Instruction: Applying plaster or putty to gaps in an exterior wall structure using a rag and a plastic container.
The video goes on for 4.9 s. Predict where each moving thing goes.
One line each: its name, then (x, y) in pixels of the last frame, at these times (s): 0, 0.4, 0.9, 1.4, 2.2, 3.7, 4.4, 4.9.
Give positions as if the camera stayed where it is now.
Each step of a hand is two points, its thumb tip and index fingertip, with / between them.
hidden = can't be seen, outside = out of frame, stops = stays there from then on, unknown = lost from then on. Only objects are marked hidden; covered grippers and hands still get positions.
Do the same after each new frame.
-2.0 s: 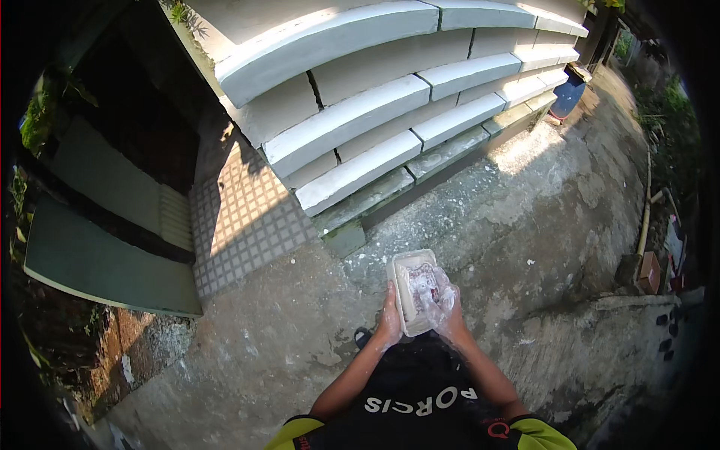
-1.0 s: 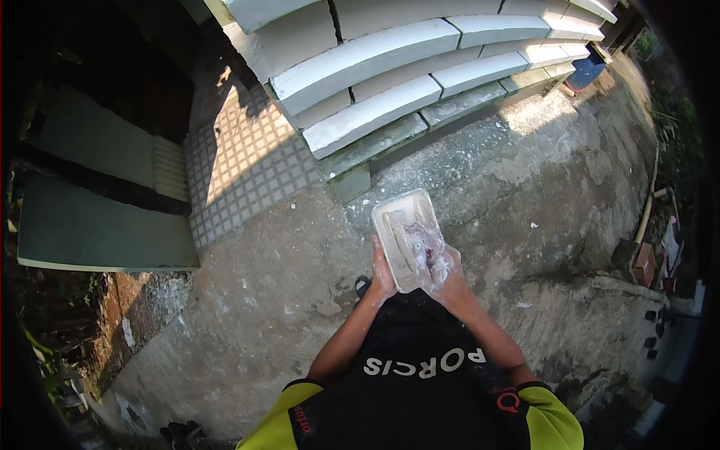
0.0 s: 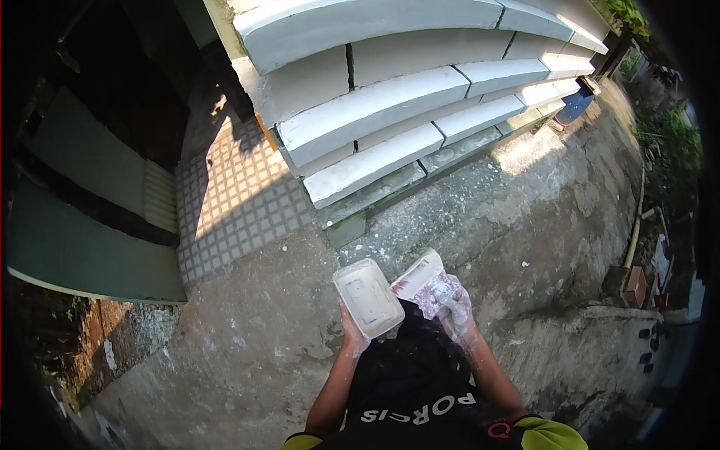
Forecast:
white rectangular plastic container: (368, 298) (409, 311) (413, 320) (411, 325) (407, 333) (414, 329) (406, 338) (399, 340)
putty-covered red scraper: (425, 283) (424, 212) (379, 115) (380, 112) (406, 125) (456, 95) (363, 152) (404, 121)
left hand: (337, 300)/(358, 286) (383, 313)/(400, 304) (395, 330)/(406, 317) unknown
right hand: (437, 294)/(437, 276) (436, 226)/(430, 209) (394, 140)/(379, 132) (395, 146)/(378, 134) (420, 144)/(404, 133) (459, 115)/(451, 102) (379, 160)/(382, 148) (407, 134)/(407, 124)

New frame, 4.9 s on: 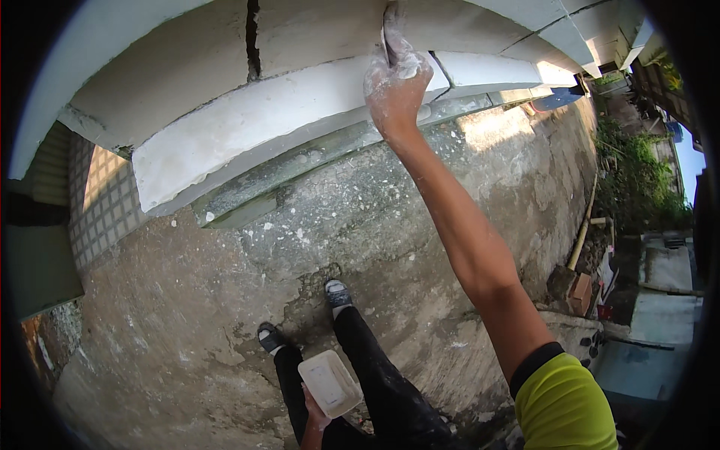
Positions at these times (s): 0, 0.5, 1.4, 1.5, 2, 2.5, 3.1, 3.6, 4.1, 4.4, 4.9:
white rectangular plastic container: (330, 385) (336, 376) (292, 431) (290, 433) outside outside outside outside outside outside outside
putty-covered red scraper: (389, 32) (441, 27) (402, 420) (413, 436) (479, 414) (507, 419) (532, 439) (529, 441) (515, 445) (516, 443) outside
left hand: (300, 386)/(317, 373) (306, 380)/(322, 362) (254, 438)/(278, 407) (249, 437)/(275, 409) outside/(289, 445) outside outside outside unknown
right hand: (388, 59)/(395, 40) (430, 49)/(440, 31) (421, 417)/(418, 406) (431, 433)/(430, 421) (496, 411)/(493, 403) (520, 413)/(515, 409) (545, 433)/(545, 424) (543, 435)/(545, 424) (528, 438)/(528, 432) (529, 437)/(527, 431) outside

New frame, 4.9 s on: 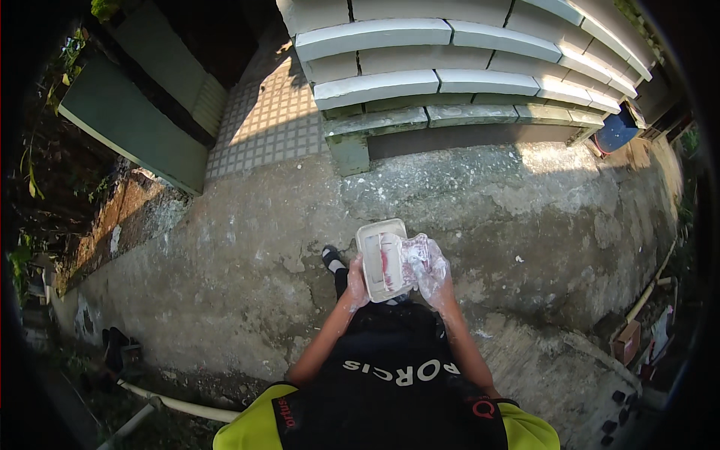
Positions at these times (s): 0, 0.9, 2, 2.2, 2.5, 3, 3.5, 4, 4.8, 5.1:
white rectangular plastic container: (382, 260) (391, 262) (383, 248) (384, 245) (389, 248) (401, 242) (396, 246) (396, 245) (385, 241) (365, 242)
putty-covered red scraper: (399, 261) (396, 256) (395, 250) (402, 248) (399, 249) (416, 239) (406, 242) (425, 242) (428, 238) (460, 232)
left hand: (357, 252)/(381, 248) (360, 253)/(389, 246) (360, 245)/(380, 234) (363, 240)/(385, 234) (366, 239)/(389, 232) (379, 234)/(401, 233) (370, 233)/(396, 232) (369, 237)/(394, 233) (360, 230)/(381, 225) (338, 234)/(358, 225)
right hand: (415, 260)/(415, 246) (401, 270)/(404, 249) (396, 264)/(400, 244) (399, 265)/(401, 246) (403, 260)/(405, 243) (414, 252)/(418, 234) (418, 242)/(420, 227) (427, 253)/(433, 226) (443, 239)/(442, 226) (475, 238)/(472, 224)

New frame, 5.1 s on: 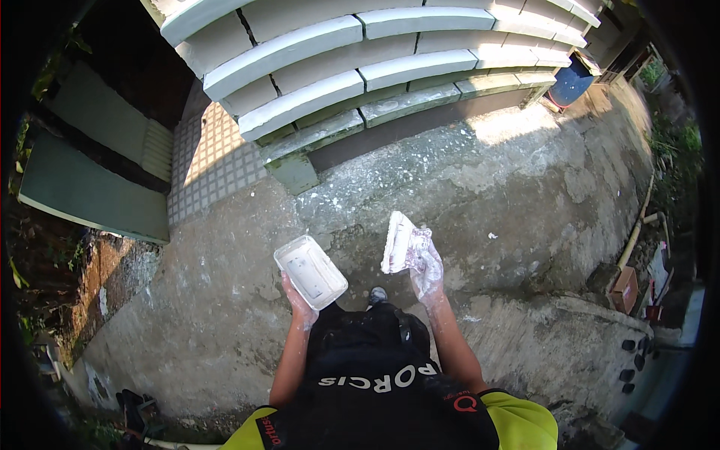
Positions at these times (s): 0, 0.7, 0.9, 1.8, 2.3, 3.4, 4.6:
white rectangular plastic container: (311, 272) (307, 214) (323, 214) (378, 235) hidden (367, 242) (366, 235)
putty-covered red scraper: (404, 243) (398, 220) (399, 220) (389, 144) (365, 42) (376, 46) (338, 61)
left hand: (281, 272)/(301, 256) (281, 211)/(301, 205) (298, 210)/(317, 206) (357, 235)/(371, 232) unknown
right hand: (421, 247)/(416, 231) (404, 232)/(406, 218) (403, 226)/(405, 215) (396, 150)/(400, 140) (376, 67)/(366, 56) (375, 57)/(376, 50) (334, 72)/(344, 67)

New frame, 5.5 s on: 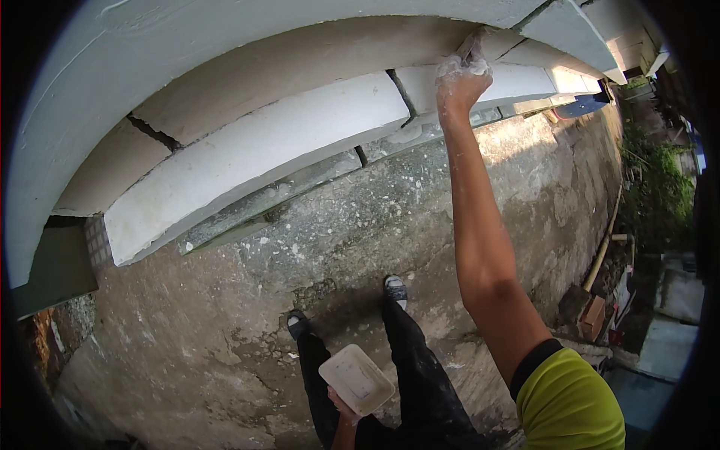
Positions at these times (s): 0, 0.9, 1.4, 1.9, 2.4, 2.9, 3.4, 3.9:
white rectangular plastic container: (357, 380) (367, 375) (370, 373) (377, 373) (376, 374) (368, 379) (362, 380) (363, 374)
putty-covered red scraper: (469, 47) (407, 81) (363, 95) (397, 72) (380, 56) (452, 47) (501, 58) (504, 64)
left hand: (324, 388)/(340, 367) (334, 382)/(351, 363) (339, 377)/(356, 359) (347, 375)/(365, 361) (348, 373)/(362, 362) (341, 377)/(357, 367) (333, 379)/(349, 367) (335, 375)/(350, 363)
right hand: (449, 64)/(456, 53) (408, 135)/(412, 94) (401, 129)/(408, 96) (420, 105)/(432, 73) (406, 107)/(414, 75) (441, 73)/(449, 60) (489, 68)/(499, 61) (482, 75)/(496, 59)

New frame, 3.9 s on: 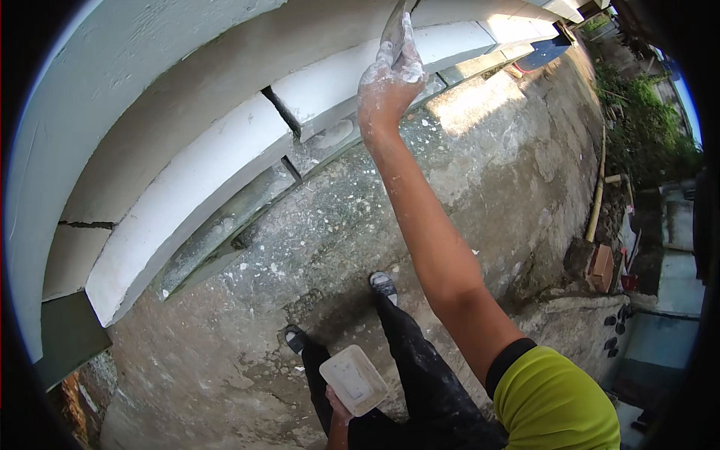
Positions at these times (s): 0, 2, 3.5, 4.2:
white rectangular plastic container: (353, 380) (354, 365) hidden (353, 364)
putty-covered red scraper: (395, 28) (317, 36) (249, 107) (352, 41)
left hand: (324, 386)/(340, 371) (328, 370)/(346, 358) unknown
right hand: (370, 51)/(385, 26) (324, 83)/(308, 50) (274, 123)/(280, 99) (368, 64)/(371, 40)

